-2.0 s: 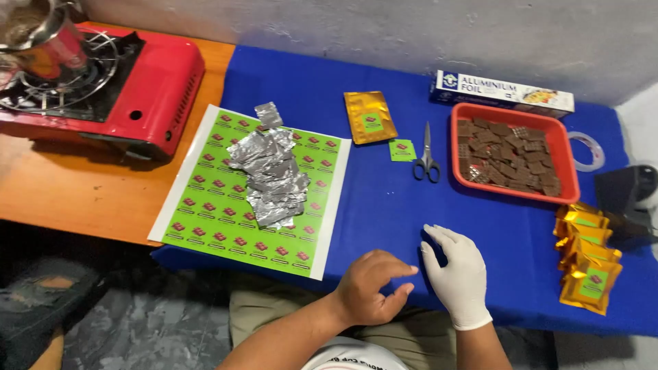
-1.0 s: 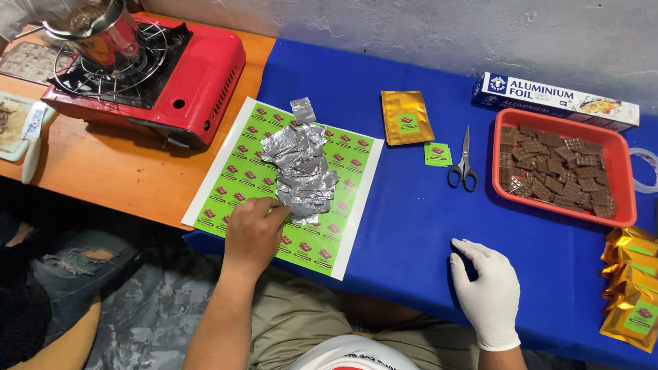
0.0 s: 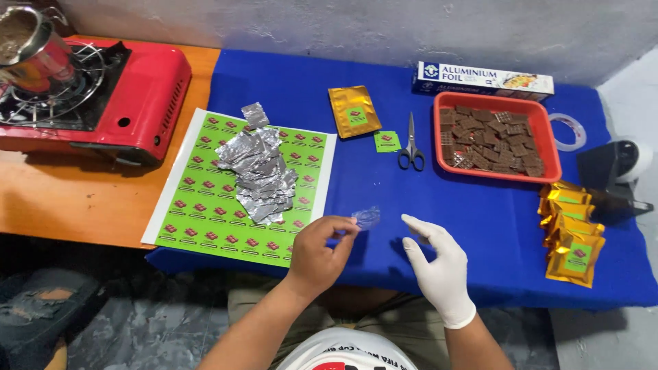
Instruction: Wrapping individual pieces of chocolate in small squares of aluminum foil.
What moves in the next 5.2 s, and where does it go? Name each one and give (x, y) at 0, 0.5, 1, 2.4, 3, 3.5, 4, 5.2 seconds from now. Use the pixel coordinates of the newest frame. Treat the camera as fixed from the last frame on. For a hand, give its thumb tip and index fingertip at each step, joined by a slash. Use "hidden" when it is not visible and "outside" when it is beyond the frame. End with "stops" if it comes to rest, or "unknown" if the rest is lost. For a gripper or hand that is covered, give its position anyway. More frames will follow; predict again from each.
small aluminum foil square: (366, 218) (395, 235) (391, 226) (396, 224) stops
brown chocolate piece: hidden hidden hidden hidden (495, 147) (496, 143) (446, 188) (396, 224)
left hand: (353, 236)/(353, 229) (385, 246)/(393, 250) (379, 221)/(366, 190) (389, 238)/(383, 211) stops
right hand: (406, 245)/(407, 220) (405, 244)/(408, 216) (403, 227)/(406, 201) (501, 159)/(497, 151) (491, 155)/(491, 148) (503, 140)/(498, 144) (453, 188)/(447, 191) (401, 222)/(409, 207)

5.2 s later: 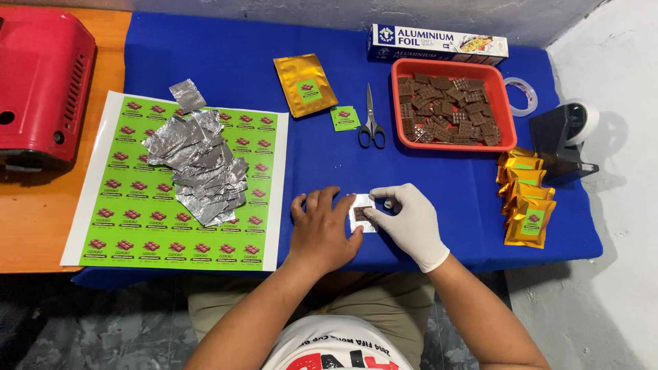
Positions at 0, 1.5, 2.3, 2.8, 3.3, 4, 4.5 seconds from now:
left hand: (355, 228)/(350, 197) (340, 201)/(338, 193) (349, 201)/(353, 182) (350, 218)/(350, 201) (357, 219)/(354, 211) (354, 218)/(352, 213) (353, 218)/(348, 217)

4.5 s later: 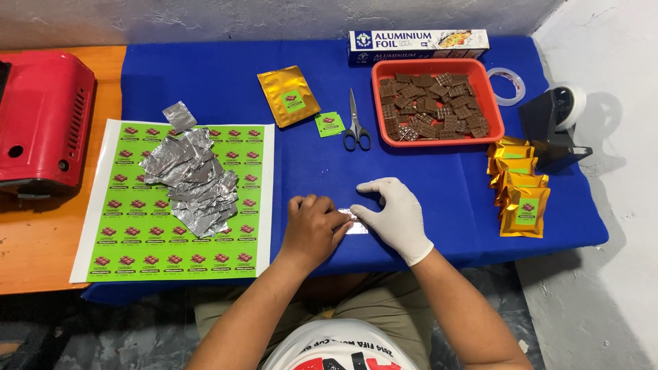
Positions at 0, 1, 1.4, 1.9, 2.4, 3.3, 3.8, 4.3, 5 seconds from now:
left hand: (348, 222)/(344, 222) (342, 223)/(337, 228) (338, 225)/(334, 228) (339, 225)/(334, 225) (343, 230)/(336, 227) (339, 230)/(333, 227) (341, 222)/(333, 222) (348, 231)/(342, 224) (351, 230)/(349, 205)

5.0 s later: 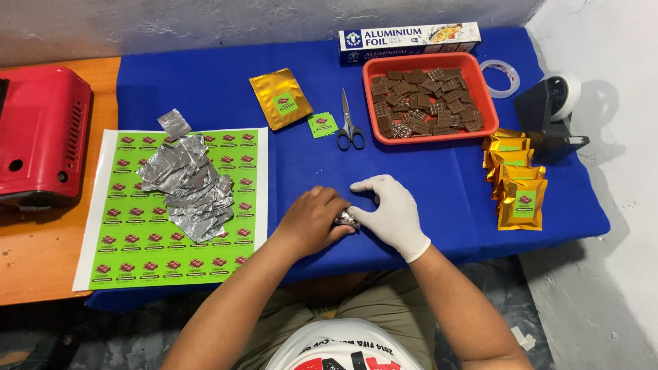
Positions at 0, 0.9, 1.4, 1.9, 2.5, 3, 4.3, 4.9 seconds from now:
small aluminum foil square: (347, 219) (347, 218) (351, 219) (353, 218) (345, 233) (342, 233) (340, 260) (343, 262)
left hand: (348, 230)/(345, 205) (340, 212)/(340, 213) (341, 214)/(341, 215) (343, 217)/(342, 217) (340, 243)/(334, 190) (345, 240)/(321, 213) (346, 263)/(329, 233) (345, 262)/(325, 231)
right hand: (350, 211)/(353, 190) (350, 218)/(351, 193) (352, 224)/(351, 196) (350, 227)/(352, 216) (352, 244)/(355, 185) (349, 237)/(362, 193) (337, 256)/(341, 206) (340, 252)/(340, 209)

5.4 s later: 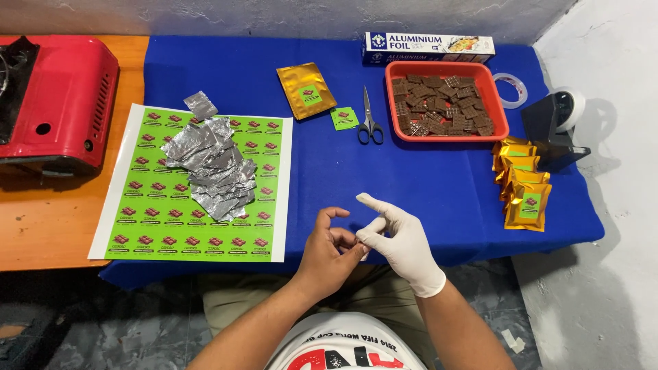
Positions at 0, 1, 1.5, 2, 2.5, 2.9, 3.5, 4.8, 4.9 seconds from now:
small aluminum foil square: (363, 249) (360, 227) (361, 228) (358, 228) (366, 240) (367, 246) (365, 249) (360, 239) (357, 232)
left hand: (365, 249)/(346, 218) (365, 232)/(341, 208) (366, 233)/(342, 208) (363, 234)/(340, 208) (370, 246)/(351, 215) (367, 249)/(355, 218) (367, 247)/(351, 218) (367, 244)/(358, 232) (364, 239)/(354, 227)
right hand: (359, 237)/(362, 197) (355, 253)/(367, 201) (351, 255)/(365, 201) (362, 255)/(373, 198) (367, 236)/(375, 193) (359, 235)/(362, 197) (366, 244)/(367, 225) (367, 245)/(380, 194) (361, 254)/(378, 196)

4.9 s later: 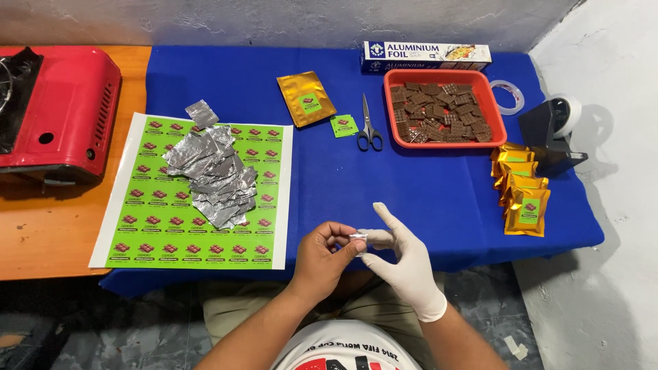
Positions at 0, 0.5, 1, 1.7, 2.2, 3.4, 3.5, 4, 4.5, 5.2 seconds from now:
small aluminum foil square: (358, 239) (360, 245) (370, 248) (373, 257) (363, 253) (363, 256) (364, 255) (363, 258) (362, 253) (352, 241)
left hand: (365, 246)/(355, 235) (362, 246)/(359, 239) (364, 249)/(362, 239) (371, 271)/(368, 233) (364, 266)/(348, 215) (363, 263)/(347, 218) (367, 261)/(347, 218) (363, 265)/(350, 221) (363, 262)/(352, 233) (355, 249)/(353, 241)
right hand: (362, 261)/(378, 204) (365, 253)/(375, 209) (369, 254)/(378, 203) (386, 265)/(366, 205) (371, 252)/(372, 201) (362, 247)/(359, 213) (382, 253)/(384, 215) (373, 261)/(370, 228) (370, 255)/(369, 220) (370, 264)/(374, 221)

